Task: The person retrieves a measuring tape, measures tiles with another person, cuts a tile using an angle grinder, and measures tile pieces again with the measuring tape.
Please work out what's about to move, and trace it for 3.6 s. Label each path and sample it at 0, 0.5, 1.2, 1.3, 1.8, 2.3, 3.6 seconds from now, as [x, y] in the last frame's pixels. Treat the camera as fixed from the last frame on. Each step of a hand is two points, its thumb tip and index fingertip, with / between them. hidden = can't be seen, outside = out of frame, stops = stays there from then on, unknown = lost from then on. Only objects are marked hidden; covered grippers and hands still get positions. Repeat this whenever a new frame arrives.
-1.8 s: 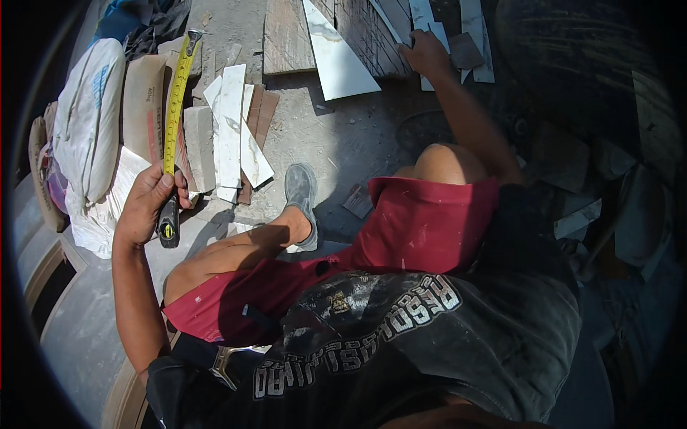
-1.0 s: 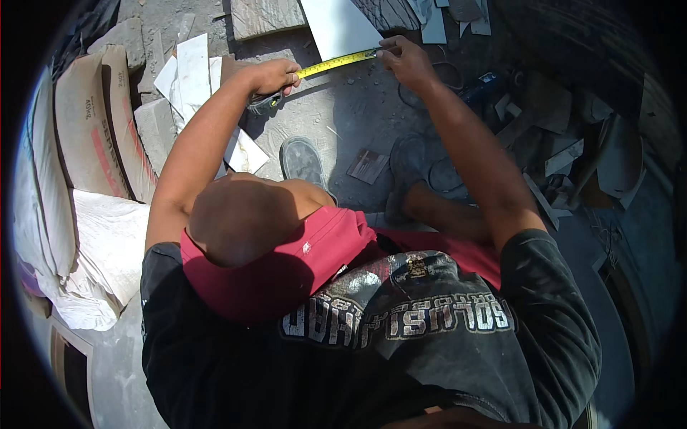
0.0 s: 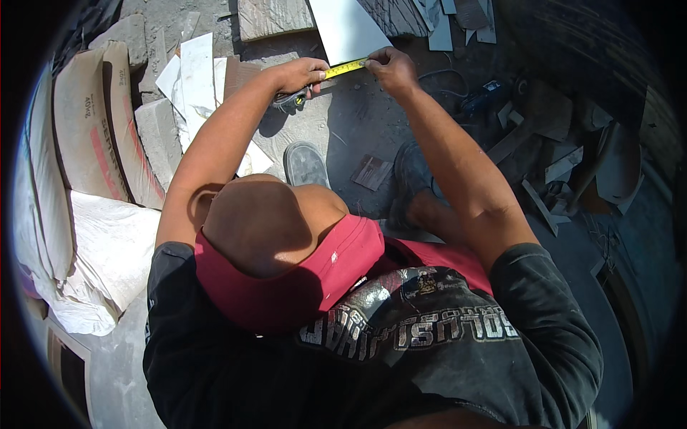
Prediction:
yellow measuring tape with black case: [291, 101] [296, 92] [307, 73] [310, 69] stops
triangular white marble tile: [349, 30] [349, 30] [375, 10] [378, 9] [377, 16] stops
small black marker: [379, 60] [379, 63] [386, 52] [387, 50] [392, 43] stops
left hand: [324, 74]/[327, 80] [328, 71]/[326, 79] [342, 50]/[341, 58] stops
right hand: [366, 63]/[371, 60] [366, 64]/[370, 64] [398, 44]/[392, 46] [401, 41]/[394, 44] [382, 42]/[388, 37] [379, 51]/[382, 40] [385, 49]/[387, 40]

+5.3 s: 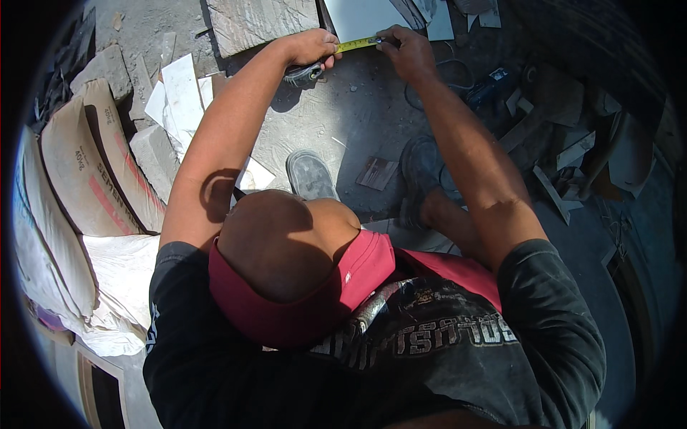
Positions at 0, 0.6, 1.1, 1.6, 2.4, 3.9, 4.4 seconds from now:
small black marker: [391, 40] [391, 41] [390, 40] [390, 40] [387, 42] [399, 37] [407, 35]
right hand: [379, 45]/[381, 35] [379, 45]/[381, 35] [378, 45]/[381, 35] [378, 45]/[381, 35] [379, 46]/[380, 38] [394, 37]/[404, 18] [397, 36]/[405, 19]

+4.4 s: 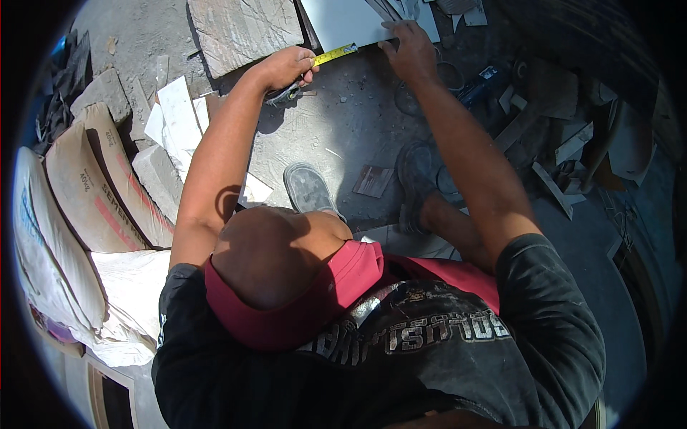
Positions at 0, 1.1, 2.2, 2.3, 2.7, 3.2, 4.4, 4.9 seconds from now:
small black marker: [391, 42] [373, 46] stops
right hand: [381, 44]/[387, 25] [366, 49]/[365, 40] stops

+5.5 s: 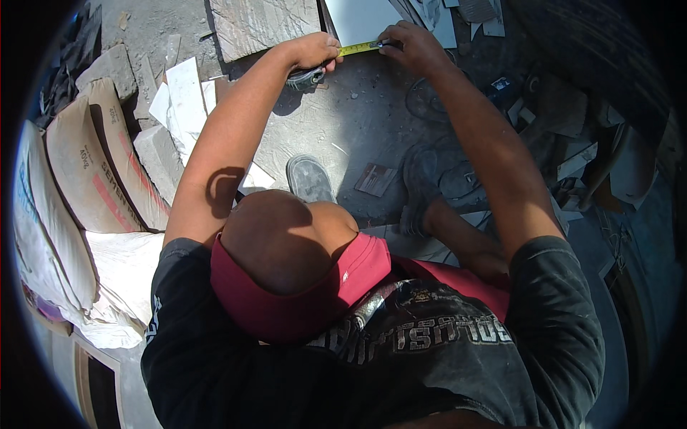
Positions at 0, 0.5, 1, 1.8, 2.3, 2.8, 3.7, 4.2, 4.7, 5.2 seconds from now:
yellow measuring tape with black case: [307, 76] [307, 76] [307, 76] [308, 78] [307, 78] [277, 107] [250, 138] [240, 153] [227, 136] [227, 72]
triangular white marble tile: [362, 19] [362, 19] [362, 19] [362, 19] [362, 19] [361, 17] [360, 9] [367, 17] [351, 16] [348, 13]
small black marker: [392, 44] [392, 43] [393, 43] [393, 46] [392, 44] [426, 39] hidden hidden hidden hidden
left hand: [337, 53]/[339, 62] [339, 53]/[339, 61] [338, 53]/[338, 62] [338, 54]/[338, 63] [338, 53]/[338, 62] [305, 76]/[306, 83] [266, 99]/[269, 106] [254, 111]/[258, 117] [221, 85]/[232, 88] [240, 2]/[246, 7]
right hand: [384, 49]/[384, 40] [384, 49]/[384, 40] [385, 50]/[384, 40] [386, 49]/[385, 40] [385, 49]/[383, 38] [410, 42]/[419, 36] [397, 33]/[400, 31] [405, 49]/[403, 46] [387, 57]/[383, 54] [381, 55]/[377, 53]

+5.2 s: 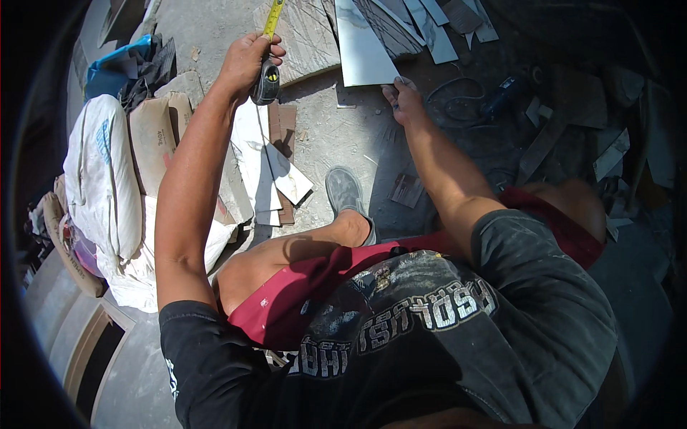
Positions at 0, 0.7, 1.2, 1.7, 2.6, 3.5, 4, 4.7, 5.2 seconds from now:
yellow measuring tape with black case: [267, 83] [287, 91] [271, 121] [296, 130] [303, 111] stops
triangular white marble tile: [363, 47] [367, 48] [325, 57] [317, 56] [303, 60] stops
left hand: [271, 37]/[277, 41] [294, 52]/[300, 57] [279, 82]/[285, 89] [296, 95]/[304, 100] [309, 82]/[314, 88] stops
right hand: [396, 78]/[394, 77] [410, 65]/[406, 64] [371, 57]/[368, 57] [364, 50]/[374, 43] [334, 55]/[326, 47] stops

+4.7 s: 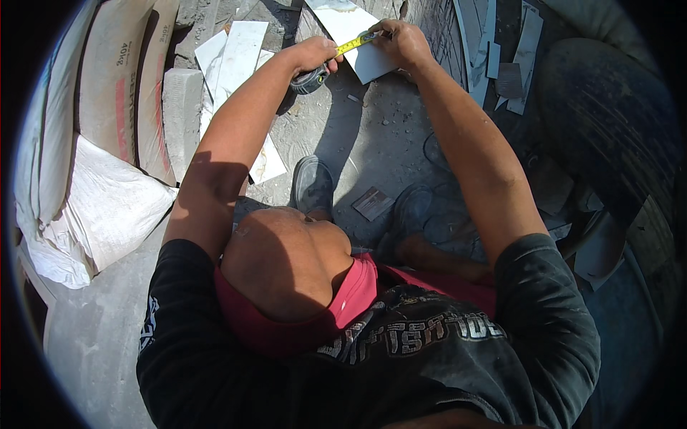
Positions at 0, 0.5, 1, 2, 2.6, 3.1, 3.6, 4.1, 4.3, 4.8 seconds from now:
yellow measuring tape with black case: [310, 79] [311, 79] [310, 78] [312, 80] [312, 81] [311, 81] [311, 81] [311, 75] [311, 83] [316, 159]
small black marker: [382, 33] [382, 34] [383, 33] [382, 34] [384, 34] [384, 34] [382, 36] [382, 29] [388, 34] [409, 64]
left hand: [336, 53]/[338, 62] [335, 52]/[338, 61] [336, 52]/[338, 61] [338, 52]/[339, 61] [338, 52]/[340, 61] [337, 53]/[339, 62] [337, 54]/[340, 63] [336, 49]/[337, 58] [338, 53]/[340, 63] [342, 135]/[338, 136]
right hand: [377, 39]/[375, 29] [377, 39]/[374, 29] [375, 42]/[373, 31] [378, 39]/[376, 30] [377, 40]/[375, 29] [377, 40]/[375, 30] [378, 40]/[376, 31] [377, 39]/[376, 29] [381, 39]/[378, 27] [407, 67]/[409, 47]

